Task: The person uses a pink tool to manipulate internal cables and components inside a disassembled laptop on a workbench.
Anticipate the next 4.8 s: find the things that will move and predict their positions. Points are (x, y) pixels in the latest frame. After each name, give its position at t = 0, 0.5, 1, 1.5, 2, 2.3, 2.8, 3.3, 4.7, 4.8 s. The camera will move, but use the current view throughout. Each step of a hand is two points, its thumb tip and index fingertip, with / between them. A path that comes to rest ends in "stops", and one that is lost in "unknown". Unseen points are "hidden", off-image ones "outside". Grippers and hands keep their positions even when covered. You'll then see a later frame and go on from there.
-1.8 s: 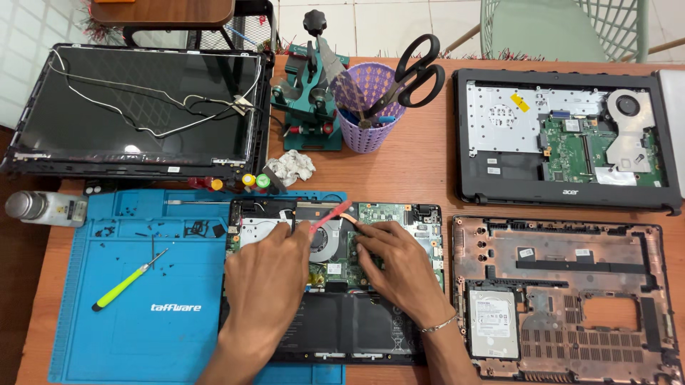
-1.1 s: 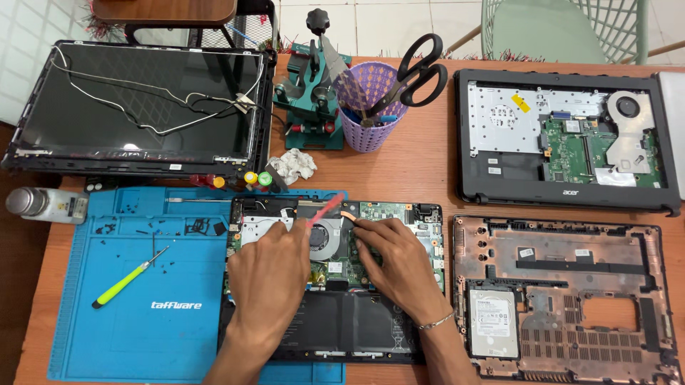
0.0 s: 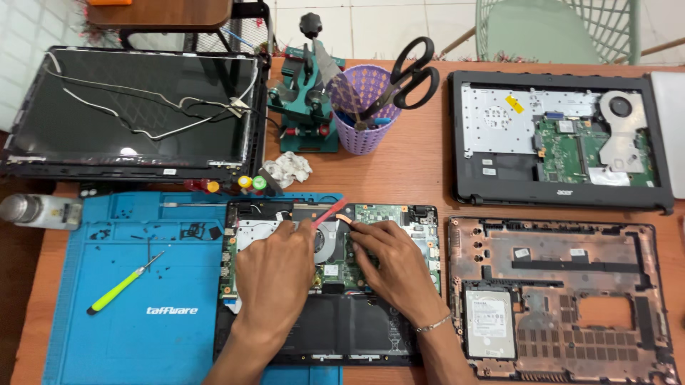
pink toothbrush: (323, 217) (332, 219) (331, 228) (322, 222) (326, 235) (323, 232) (309, 225) (310, 220) (261, 233) (265, 234)
left hand: (310, 233)/(303, 228) (314, 236)/(312, 225) (310, 241)/(306, 243) (305, 238)/(299, 238) (309, 259)/(306, 244) (306, 256)/(303, 247) (296, 242)/(291, 239) (298, 235)/(292, 234) (249, 259)/(247, 244) (252, 265)/(249, 249)
right hand: (357, 250)/(354, 234) (358, 250)/(354, 234) (359, 249)/(356, 234) (362, 249)/(359, 237) (368, 248)/(366, 239) (363, 244)/(361, 232) (350, 248)/(341, 221) stops

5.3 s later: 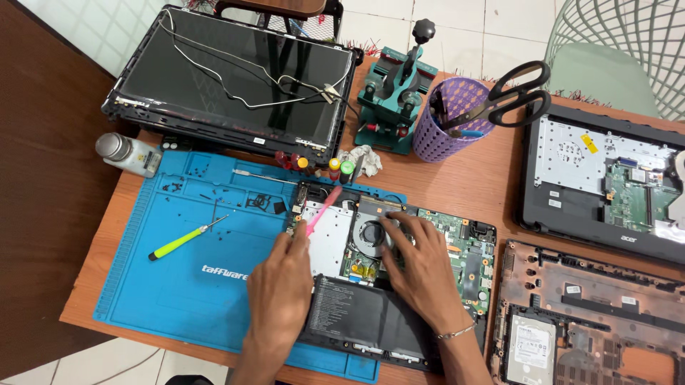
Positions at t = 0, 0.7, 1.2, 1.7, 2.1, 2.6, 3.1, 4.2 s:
pink toothbrush: (320, 213) (317, 214) (340, 211) (335, 202) (331, 216) (321, 224) (322, 229) (303, 217)
left hand: (303, 249)/(299, 224) (296, 249)/(298, 222) (323, 234)/(321, 217) (318, 222)/(313, 214) (311, 240)/(311, 226) (302, 256)/(300, 235) (303, 260)/(303, 240) (288, 246)/(285, 226)
right hand: (382, 250)/(384, 219) (369, 240)/(369, 209) stops

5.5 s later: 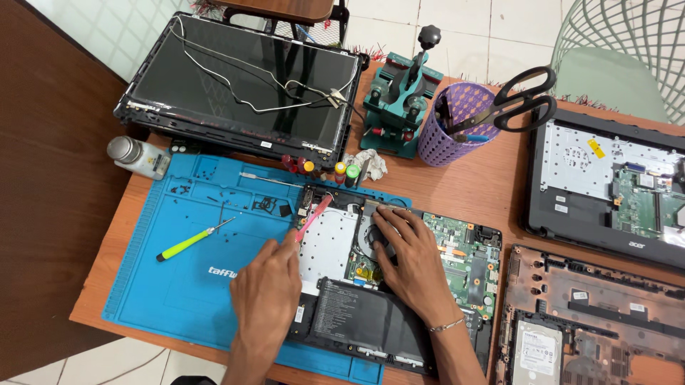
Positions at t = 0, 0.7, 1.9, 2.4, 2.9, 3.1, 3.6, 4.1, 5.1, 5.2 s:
pink toothbrush: (309, 221) (306, 219) (316, 213) (321, 214) (307, 210) (310, 208) (308, 212) (298, 220) (293, 212) (298, 213)
left hand: (292, 249)/(292, 232) (288, 248)/(288, 232) (298, 242)/(297, 225) (303, 242)/(302, 222) (291, 237)/(289, 218) (295, 232)/(291, 218) (293, 236)/(287, 219) (280, 250)/(278, 231) (276, 240)/(275, 222) (281, 241)/(279, 223)

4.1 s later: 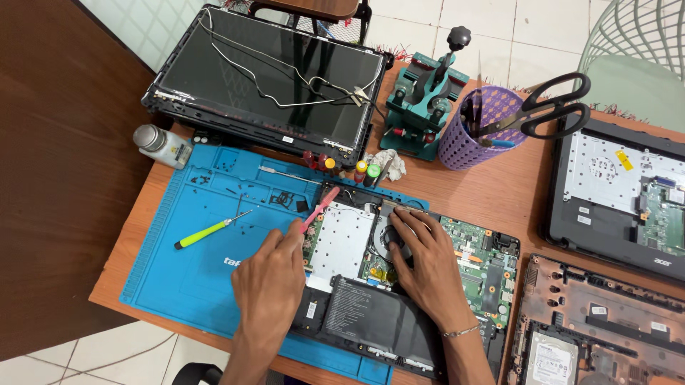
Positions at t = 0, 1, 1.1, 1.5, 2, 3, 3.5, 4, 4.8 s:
pink toothbrush: (315, 215) (310, 206) (315, 208) (310, 209) (309, 216) (316, 221) (304, 220) (308, 221) (299, 219)
left hand: (296, 243)/(294, 225) (293, 234)/(291, 215) (297, 235)/(296, 217) (292, 234)/(291, 216) (290, 241)/(289, 223) (298, 246)/(297, 225) (281, 255)/(280, 229) (288, 253)/(288, 233) (281, 243)/(280, 227)

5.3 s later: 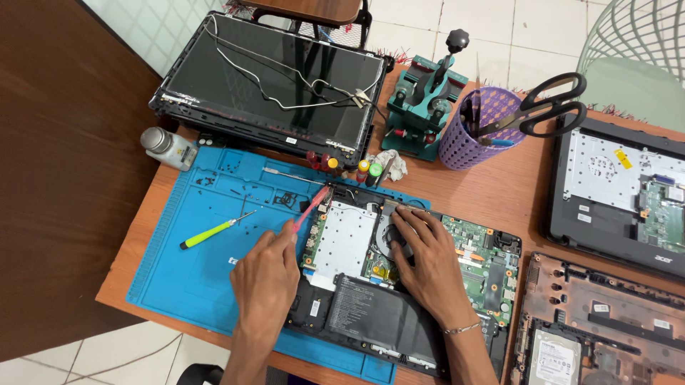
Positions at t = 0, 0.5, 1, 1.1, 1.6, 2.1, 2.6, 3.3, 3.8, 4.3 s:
pink toothbrush: (306, 213) (314, 205) (314, 219) (309, 224) (305, 235) (295, 230) (315, 225) (328, 219) (342, 224) (351, 239)
left hand: (290, 240)/(290, 224) (298, 233)/(297, 213) (296, 247)/(295, 227) (289, 254)/(289, 233) (283, 262)/(285, 241) (275, 260)/(276, 239) (297, 255)/(297, 234) (308, 251)/(310, 230) (323, 251)/(324, 230) (330, 263)/(333, 244)

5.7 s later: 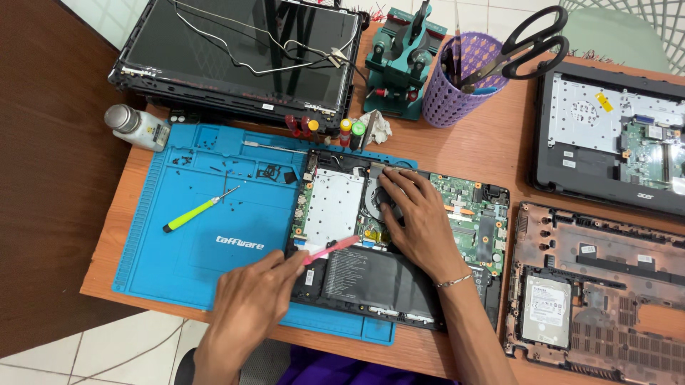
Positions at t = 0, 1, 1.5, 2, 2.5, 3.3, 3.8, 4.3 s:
pink toothbrush: (323, 252) (325, 237) (319, 235) (320, 227) (313, 223) (309, 228) (298, 215) (300, 207)
left hand: (295, 270)/(300, 249) (279, 239)/(303, 230) (282, 238)/(297, 229) (284, 244)/(295, 227) (274, 248)/(286, 229) (285, 262)/(285, 239) (279, 250)/(276, 227) (283, 240)/(280, 221)

